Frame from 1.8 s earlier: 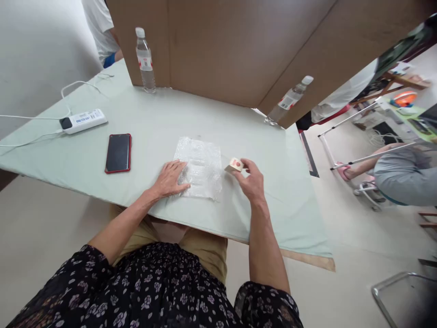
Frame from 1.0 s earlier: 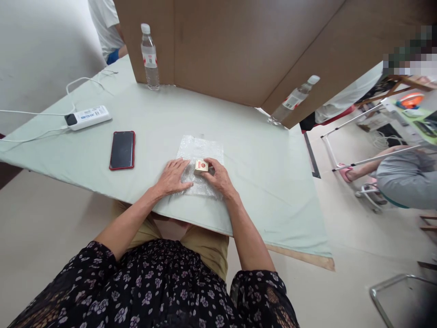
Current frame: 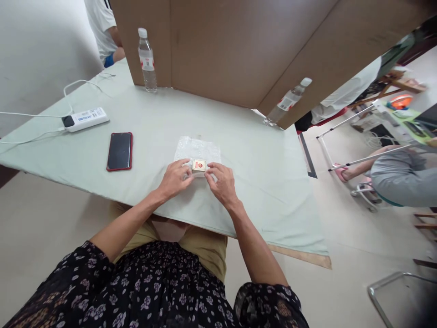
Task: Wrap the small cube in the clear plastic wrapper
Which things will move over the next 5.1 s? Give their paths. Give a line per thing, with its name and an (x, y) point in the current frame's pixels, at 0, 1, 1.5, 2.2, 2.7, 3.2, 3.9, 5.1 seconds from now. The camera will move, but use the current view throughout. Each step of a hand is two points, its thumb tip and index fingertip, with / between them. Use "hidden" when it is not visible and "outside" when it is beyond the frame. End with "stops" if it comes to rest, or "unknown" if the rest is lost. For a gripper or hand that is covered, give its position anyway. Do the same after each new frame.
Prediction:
small cream cube with red print: (199, 167) (198, 170) (192, 172) (191, 173) (192, 173) (200, 170) stops
clear plastic wrapper: (199, 159) (199, 160) (197, 158) (198, 157) (204, 158) (208, 163) (204, 162) (201, 160)
left hand: (191, 176)/(191, 177) (194, 166)/(190, 168) (177, 161)/(174, 160) (180, 165)/(176, 166) (193, 165)/(193, 164) (197, 170)/(199, 170) (199, 172)/(201, 171) (201, 168)/(196, 165)
right hand: (207, 173)/(204, 174) (210, 162)/(207, 164) (193, 174)/(191, 168) (192, 173)/(192, 169) (193, 175)/(194, 170) (221, 175)/(227, 168) (210, 168)/(219, 153) (204, 171)/(204, 152)

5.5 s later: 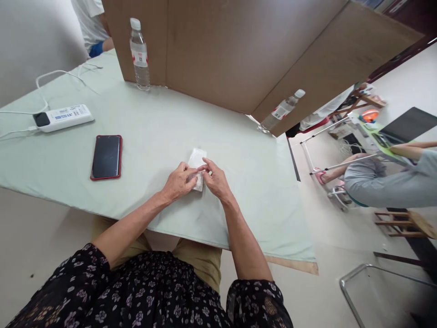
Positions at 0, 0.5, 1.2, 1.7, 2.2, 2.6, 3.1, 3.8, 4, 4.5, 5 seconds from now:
clear plastic wrapper: (197, 169) (198, 167) (195, 180) (195, 175) (193, 175) (193, 172) (193, 177) (193, 176) (193, 178) (192, 176) (190, 175)
left hand: (195, 178)/(198, 170) (195, 178)/(198, 173) (195, 178)/(191, 175) (186, 184)/(192, 168) (195, 178)/(190, 159) (193, 179)/(190, 156) (194, 176)/(191, 159) (192, 178)/(193, 162) (192, 179)/(194, 164) (193, 173)/(194, 166) (192, 170)/(194, 163)
right hand: (204, 171)/(201, 158) (196, 159)/(198, 159) (197, 180)/(191, 177) (196, 176)/(194, 169) (203, 170)/(203, 164) (189, 185)/(193, 171) (193, 181)/(202, 160) (194, 176)/(198, 163) (198, 168)/(197, 170) (197, 171)/(194, 172) (192, 178)/(190, 176)

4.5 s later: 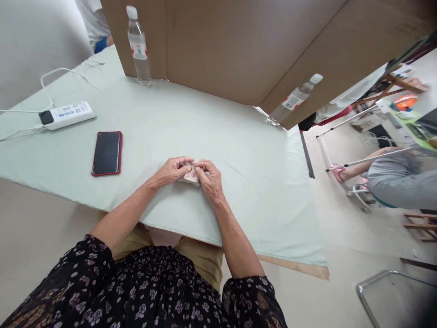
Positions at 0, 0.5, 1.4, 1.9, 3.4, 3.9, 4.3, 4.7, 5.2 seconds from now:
left hand: (193, 169)/(195, 162) (192, 167)/(195, 160) (189, 171)/(191, 155) (187, 172)/(191, 154) (185, 175)/(191, 154) (186, 173)/(190, 154) (186, 174)/(190, 155) (184, 175)/(189, 154) (186, 174)/(193, 158)
right hand: (197, 168)/(194, 168) (192, 175)/(190, 173) (190, 179)/(190, 170) (189, 178)/(186, 171) (193, 176)/(198, 158) (193, 175)/(191, 165) (193, 176)/(188, 167) (199, 173)/(197, 167) (205, 169)/(204, 160)

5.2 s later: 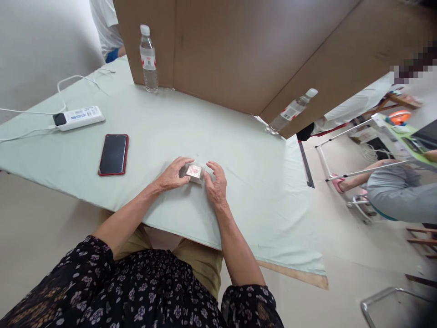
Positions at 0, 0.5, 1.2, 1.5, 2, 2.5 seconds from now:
left hand: (187, 177)/(195, 162) (191, 176)/(194, 165) (193, 171)/(192, 162) stops
right hand: (206, 173)/(205, 164) (197, 158)/(197, 153) (197, 167)/(192, 161) (197, 177)/(190, 171) (207, 174)/(199, 168) (203, 176)/(194, 172)

